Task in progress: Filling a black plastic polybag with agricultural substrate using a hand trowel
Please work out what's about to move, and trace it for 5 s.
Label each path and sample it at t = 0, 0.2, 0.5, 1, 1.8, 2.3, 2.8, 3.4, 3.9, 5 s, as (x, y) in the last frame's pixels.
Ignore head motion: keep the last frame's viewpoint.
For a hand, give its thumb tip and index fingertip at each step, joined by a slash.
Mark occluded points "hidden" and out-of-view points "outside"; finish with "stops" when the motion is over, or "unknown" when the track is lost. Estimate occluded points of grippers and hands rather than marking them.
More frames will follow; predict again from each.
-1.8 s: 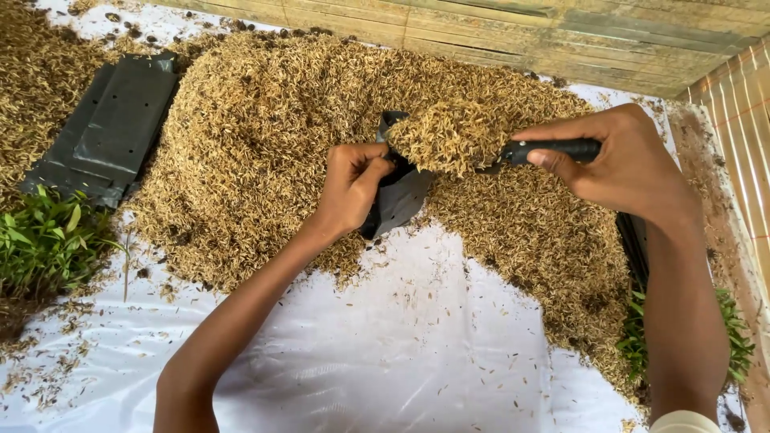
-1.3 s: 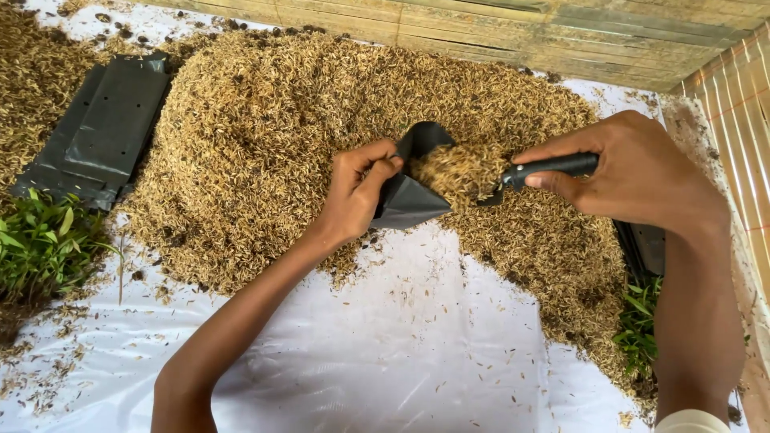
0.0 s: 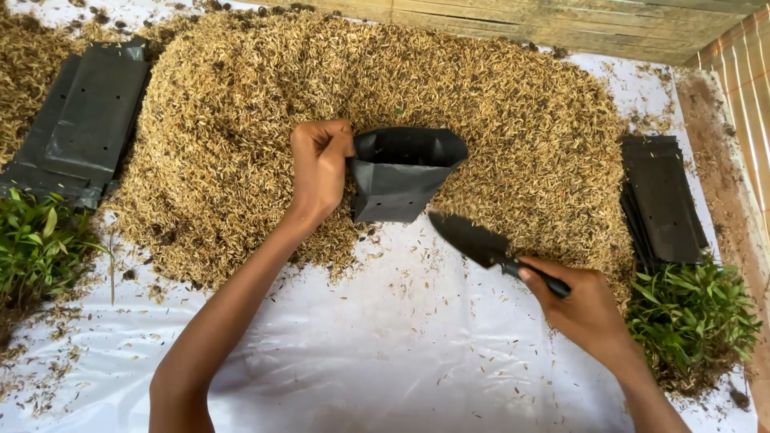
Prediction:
open black plastic polybag: (403, 172) (404, 174) (404, 173) (405, 170) (400, 178) (401, 170) (397, 179) (386, 185) (403, 186) (390, 186)
black hand trowel: (496, 255) (477, 226) (448, 187) (486, 169) (481, 164) (458, 154) (437, 169) (421, 178) (566, 160) (446, 196)
left hand: (351, 138)/(349, 162) (352, 141)/(354, 157) (353, 143)/(353, 139) (365, 157)/(382, 142) (365, 171)/(386, 130) (364, 162)/(382, 126) (370, 156)/(377, 127) (381, 153)/(396, 153) (379, 140)/(398, 140) (393, 156)/(396, 140)
right hand: (527, 282)/(522, 260) (501, 245)/(496, 232) (452, 194)/(457, 187) (513, 178)/(501, 167) (511, 170)/(497, 154) (473, 171)/(471, 144) (449, 176)/(438, 162) (433, 180)/(433, 170) (631, 135)/(628, 138) (501, 224)/(488, 210)

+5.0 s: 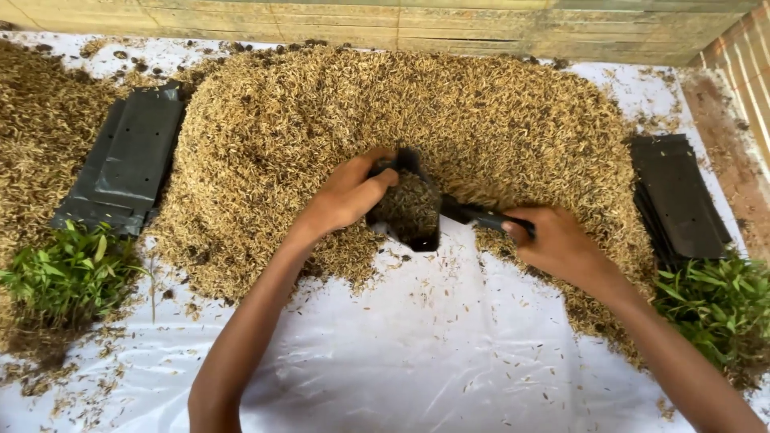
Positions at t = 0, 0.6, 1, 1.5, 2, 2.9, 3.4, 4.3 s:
open black plastic polybag: (405, 204) (430, 212) stops
black hand trowel: (460, 212) (452, 179) (459, 167) (494, 159) (517, 199) (497, 209) stops
left hand: (406, 178)/(409, 163) (401, 184)/(401, 191) (403, 188)/(409, 181) (389, 178)/(396, 165) (395, 180)/(401, 174) (403, 187)/(411, 181) stops
right hand: (515, 235)/(502, 223) (464, 184)/(454, 178) (500, 179)/(484, 166) (542, 163)/(526, 145) (575, 201)/(552, 179) (550, 216)/(529, 191) (546, 215)/(525, 194) (523, 208)/(522, 188)

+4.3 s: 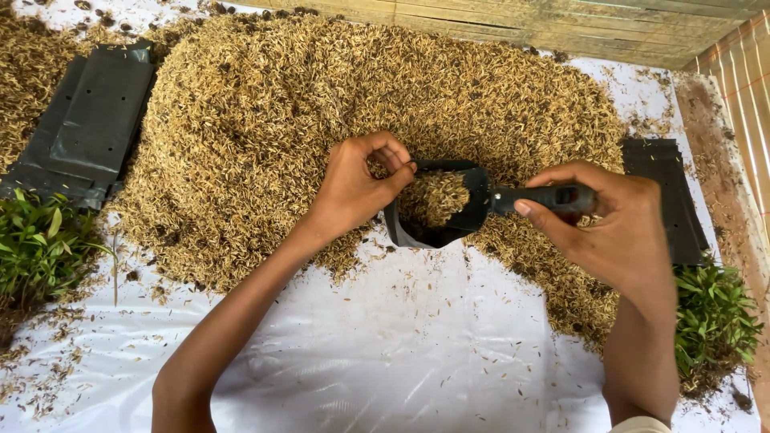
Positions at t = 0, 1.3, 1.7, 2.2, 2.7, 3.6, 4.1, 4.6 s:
open black plastic polybag: (428, 204) (424, 206) (421, 213) (421, 213) (421, 213) (411, 198) stops
black hand trowel: (494, 200) (515, 177) (467, 154) (408, 159) (507, 130) (457, 171) (465, 170) (469, 172)
left hand: (404, 175)/(412, 171) (407, 170)/(411, 164) (391, 132)/(406, 123) (360, 118)/(374, 108) (414, 193)/(404, 165) (389, 243)/(382, 239) stops
right hand: (527, 205)/(528, 185) (523, 141)/(521, 174) (501, 163)/(489, 152) (423, 170)/(413, 125) (468, 132)/(472, 136) (455, 168)/(454, 176) (456, 168)/(461, 184) (454, 169)/(454, 181)

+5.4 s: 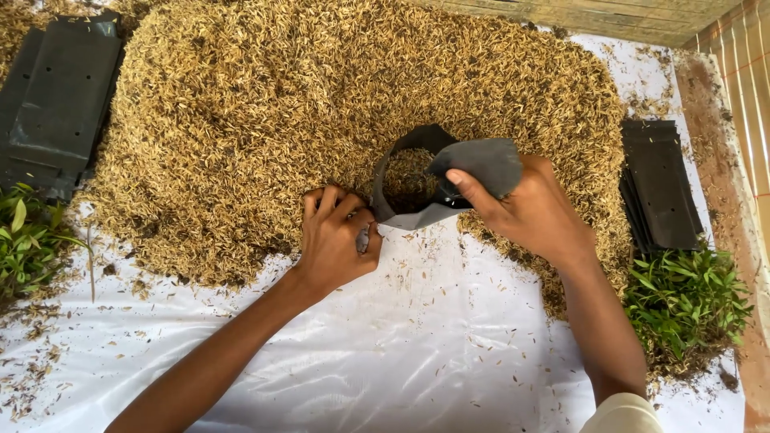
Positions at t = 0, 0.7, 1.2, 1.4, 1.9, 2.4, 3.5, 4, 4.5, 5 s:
open black plastic polybag: (411, 180) (412, 182) (413, 186) (412, 184) (415, 171) (421, 173) (433, 176) (430, 175) (413, 185) (408, 195)
black hand trowel: (463, 178) (455, 180) (451, 178) (459, 182) (464, 177) (470, 167) (472, 175) (474, 177) (455, 163) (435, 154)
left hand: (372, 224)/(369, 225) (376, 224)/(375, 227) (375, 226)/(376, 229) (375, 231)/(376, 225) (421, 243)/(426, 221) (404, 217)/(415, 222) (402, 206)/(413, 205) (404, 176)/(388, 128) (379, 153)/(409, 134) (372, 161)/(409, 134)
right hand: (453, 177)/(455, 179) (449, 181)/(454, 179) (448, 181)/(453, 197) (459, 179)/(458, 188) (459, 167)/(455, 170) (458, 154)/(456, 169) (476, 181)/(462, 180) (485, 179)/(470, 175) (450, 158)/(442, 173) (439, 154)/(431, 163)

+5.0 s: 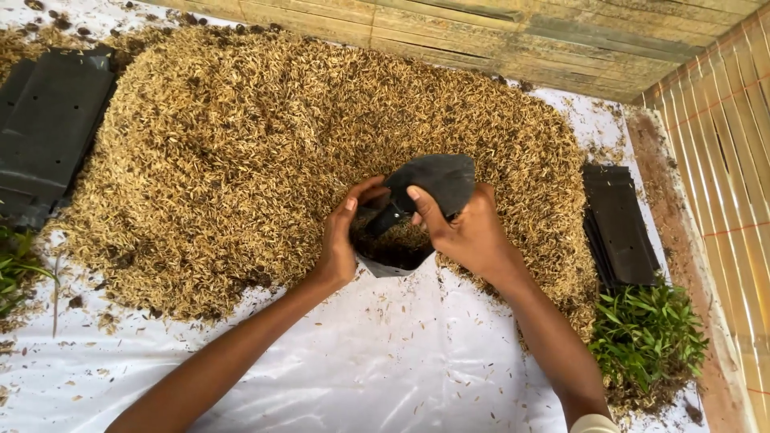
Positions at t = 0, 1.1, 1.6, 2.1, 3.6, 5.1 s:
black hand trowel: (416, 196) (443, 184) (454, 198) (426, 226) (420, 224) (449, 201)
left hand: (356, 201)/(391, 175) (368, 205)/(400, 179) (370, 206)/(401, 184) (376, 204)/(409, 183) (369, 201)/(408, 184) (377, 209)/(411, 184)
right hand: (420, 197)/(412, 204) (443, 176)/(436, 190) (451, 193)/(446, 214) (418, 220)/(434, 254) (411, 218)/(419, 235) (436, 196)/(427, 182)

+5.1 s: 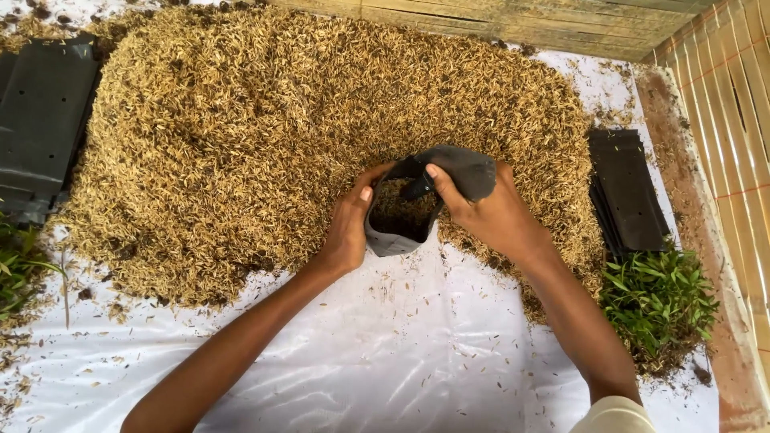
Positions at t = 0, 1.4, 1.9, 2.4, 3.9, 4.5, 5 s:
black hand trowel: (445, 176) (465, 197) (459, 225) (438, 231) (460, 180) (449, 205) (445, 189)
right hand: (431, 171)/(422, 157) (451, 196)/(446, 180) (444, 219)/(428, 209) (417, 224)/(409, 224) (441, 169)/(435, 157) (429, 196)/(419, 198) (432, 178)/(434, 181)

